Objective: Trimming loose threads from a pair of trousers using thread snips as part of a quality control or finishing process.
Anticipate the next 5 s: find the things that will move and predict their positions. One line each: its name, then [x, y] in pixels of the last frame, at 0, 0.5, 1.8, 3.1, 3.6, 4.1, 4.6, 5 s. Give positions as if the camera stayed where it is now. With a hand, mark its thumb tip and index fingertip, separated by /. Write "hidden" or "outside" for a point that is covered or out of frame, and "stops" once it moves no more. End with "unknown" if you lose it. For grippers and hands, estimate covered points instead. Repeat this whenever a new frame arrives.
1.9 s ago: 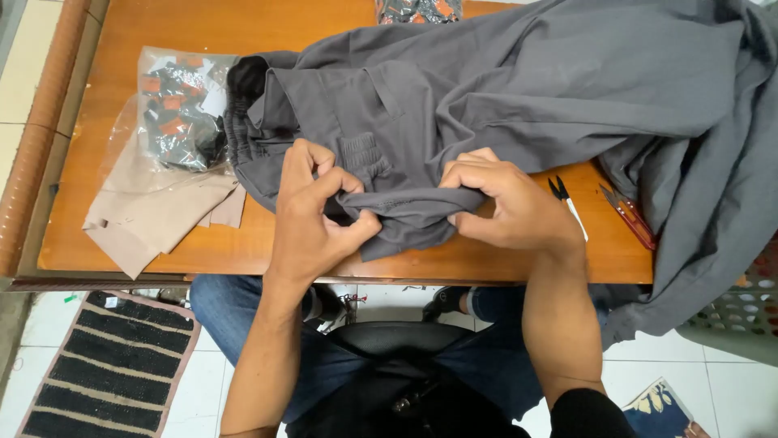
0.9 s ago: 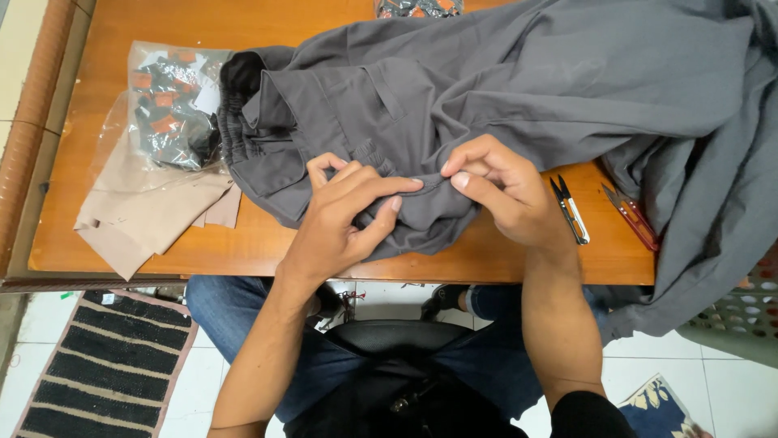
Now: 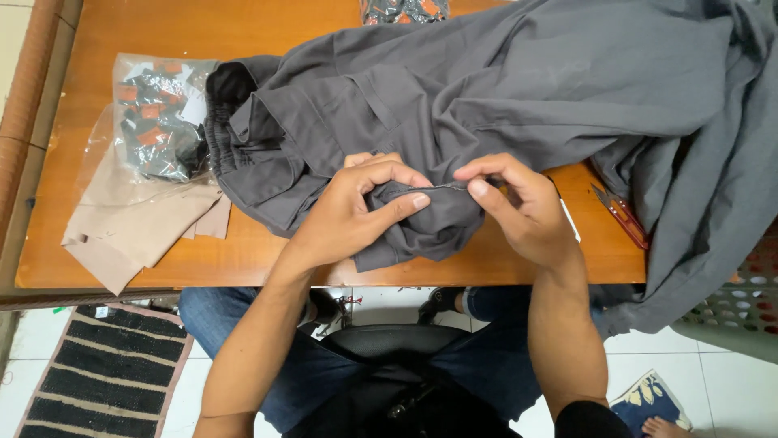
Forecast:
gray cargo trousers: [504, 103] [499, 100] [504, 115] [497, 117] stops
white thread snips with black blades: [566, 214] [557, 215] [470, 260] [463, 260] [459, 262] [457, 264] [457, 265] [498, 283]
left hand: [426, 201]/[428, 190] [433, 217]/[430, 211] [448, 255]/[458, 240] [449, 262]/[462, 247] [446, 268]/[461, 251] [444, 269]/[462, 253] [443, 268]/[461, 254] [444, 263]/[466, 248]
right hand: [476, 181]/[461, 168] [547, 219]/[563, 204] [463, 259]/[474, 251] [461, 259]/[467, 253] [464, 263]/[465, 259] [467, 265]/[461, 260] [465, 263]/[463, 261] [466, 260]/[485, 239]

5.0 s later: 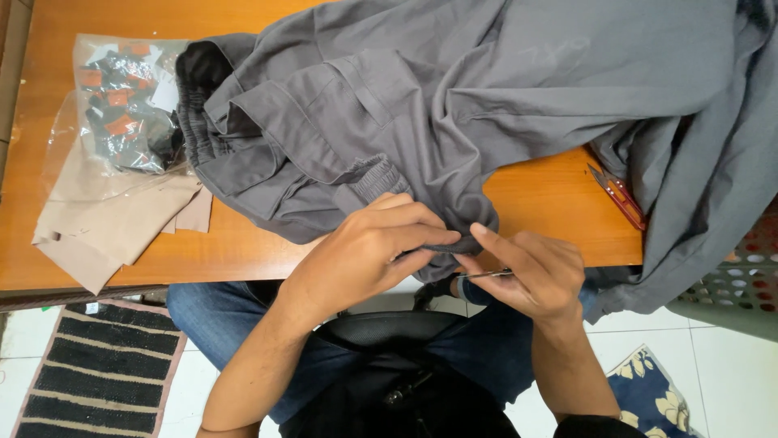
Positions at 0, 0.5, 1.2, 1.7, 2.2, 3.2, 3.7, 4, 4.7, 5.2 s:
gray cargo trousers: [491, 96] [490, 96] [494, 94] [492, 94] [493, 94] [493, 96] [493, 96] [492, 96] [498, 91] [512, 87]
white thread snips with black blades: [494, 274] [512, 254] [472, 245] [466, 246] [469, 248] [531, 233] [518, 207] [513, 209] [471, 207] [577, 167]
left hand: [437, 254]/[459, 238] [440, 243]/[443, 227] [445, 243]/[449, 228] [445, 244]/[448, 232] [446, 246]/[450, 234] [411, 226]/[416, 212] [394, 234]/[411, 203] [390, 224]/[415, 197] [348, 186]/[370, 153] [356, 133]/[365, 141]
right hand: [460, 249]/[480, 227] [476, 230]/[479, 222] [466, 243]/[480, 235] [463, 246]/[473, 236] [465, 248]/[480, 238] [504, 213]/[499, 214] [473, 221]/[487, 217] [464, 222]/[479, 217] [417, 217]/[452, 211] [504, 169]/[551, 177]

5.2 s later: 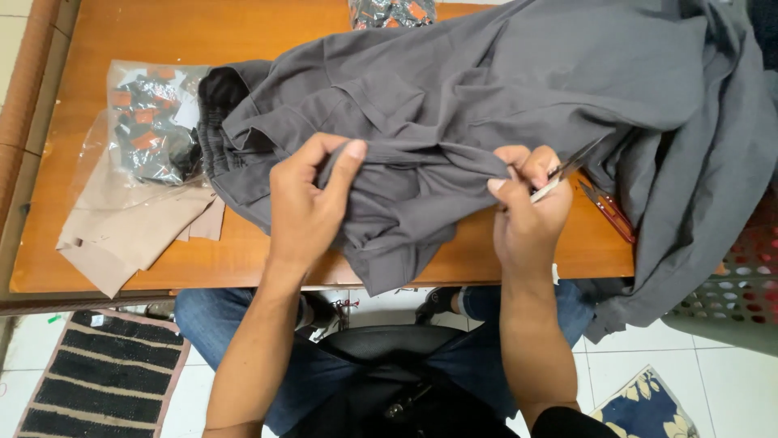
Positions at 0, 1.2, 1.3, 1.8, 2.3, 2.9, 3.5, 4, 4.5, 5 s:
gray cargo trousers: [496, 103] [499, 102] [496, 101] [499, 101] [499, 106] [492, 110] [488, 117] stops
white thread snips with black blades: [559, 175] [538, 116] [540, 111] [518, 96] [525, 136] [527, 172] [476, 207] [520, 158] [504, 225] [493, 249]
left hand: [357, 145]/[365, 152] [448, 229]/[419, 158] [422, 204]/[397, 195] [399, 152]/[366, 139] [420, 186]/[435, 169] [414, 223]/[425, 208] [413, 193]/[425, 178] [418, 228]/[412, 197] [418, 217]/[430, 216] [426, 238]/[431, 207]
right hand: [493, 178]/[536, 185] [478, 131]/[520, 138] [488, 109]/[529, 119] [469, 119]/[507, 124] [475, 152]/[507, 160] [496, 155]/[515, 175] [439, 213]/[445, 188] [496, 164]/[494, 154] [449, 239]/[460, 212] [443, 245]/[446, 240]

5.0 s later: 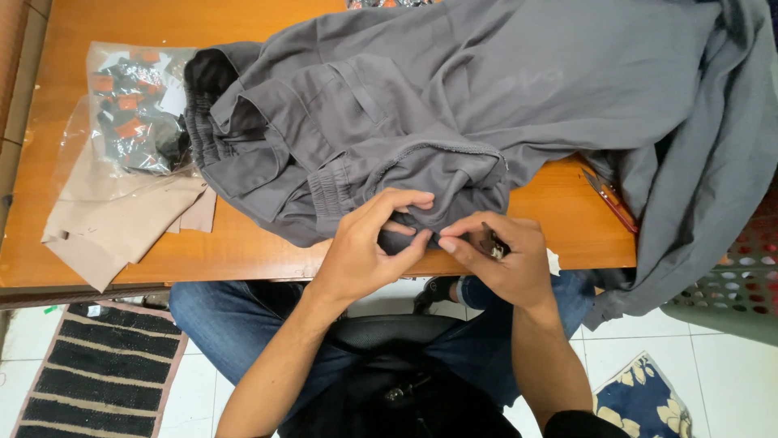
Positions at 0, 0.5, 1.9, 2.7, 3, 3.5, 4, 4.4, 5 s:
gray cargo trousers: [490, 103] [485, 104] [470, 106] [490, 106] [491, 105] [497, 98] [491, 101] stops
white thread snips with black blades: [496, 243] [500, 227] [473, 241] [518, 205] [555, 168] [545, 154] [518, 232] [514, 238] [500, 213]
left hand: [426, 232]/[431, 200] [429, 235]/[426, 233] [424, 226]/[426, 217] [421, 187]/[440, 201] [446, 220]/[446, 164] [388, 140]/[397, 158] [397, 173]/[411, 199] [397, 170]/[411, 183] [388, 157]/[393, 178]
right hand: [444, 240]/[447, 234] [470, 223]/[462, 212] [449, 221]/[457, 200] [484, 208]/[482, 210] [529, 174]/[522, 185] [515, 160]/[509, 176] [452, 220]/[501, 232] [440, 250]/[506, 235] [440, 241]/[489, 215]

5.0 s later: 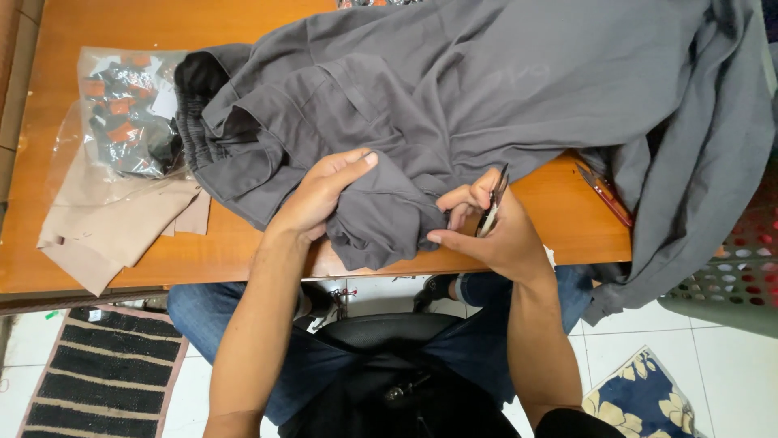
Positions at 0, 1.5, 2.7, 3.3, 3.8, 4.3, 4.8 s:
gray cargo trousers: [480, 100] [475, 98] [461, 100] [469, 100] stops
white thread snips with black blades: [492, 208] [492, 195] [468, 227] [478, 203] [481, 207] [488, 213] [486, 219]
left hand: [379, 155]/[385, 175] [385, 218]/[379, 200] [402, 219]/[409, 216] [420, 195]/[425, 188] [413, 210]/[418, 209] [417, 216]/[428, 215] [426, 207]/[436, 211]
right hand: [434, 237]/[481, 210] [438, 181]/[484, 189] [426, 241]/[430, 212] [439, 206]/[445, 199] [443, 213]/[447, 204] [447, 223]/[450, 206] [446, 223]/[453, 211]

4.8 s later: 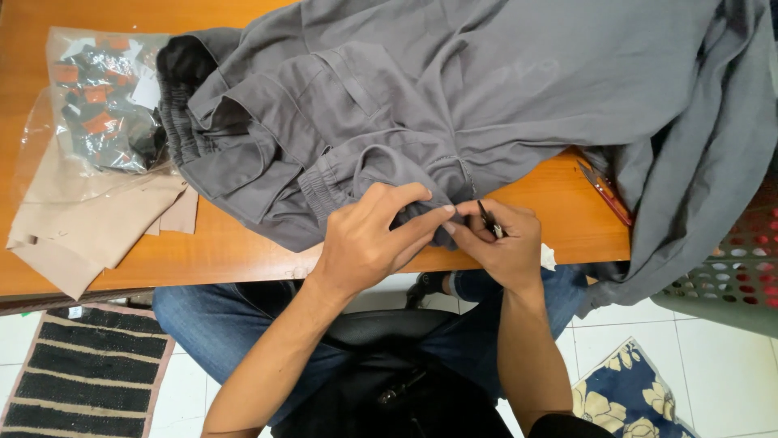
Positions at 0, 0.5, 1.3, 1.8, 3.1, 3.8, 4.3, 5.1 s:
white thread snips with black blades: [490, 220] [500, 214] [471, 235] [465, 229] [487, 190] [487, 204] [499, 222] [451, 219]
left hand: [432, 211]/[442, 215] [427, 220]/[434, 225] [418, 226]/[419, 231] [421, 227]/[422, 229] [409, 207]/[413, 194] [430, 196]/[430, 184] [409, 195]/[413, 184] [412, 201]/[413, 191]
right hand: [448, 224]/[456, 212] [456, 226]/[460, 202] [445, 225]/[450, 202] [443, 217]/[448, 203] [456, 200]/[463, 200] [453, 211]/[462, 211] [461, 222]/[472, 191] [432, 216]/[437, 206]

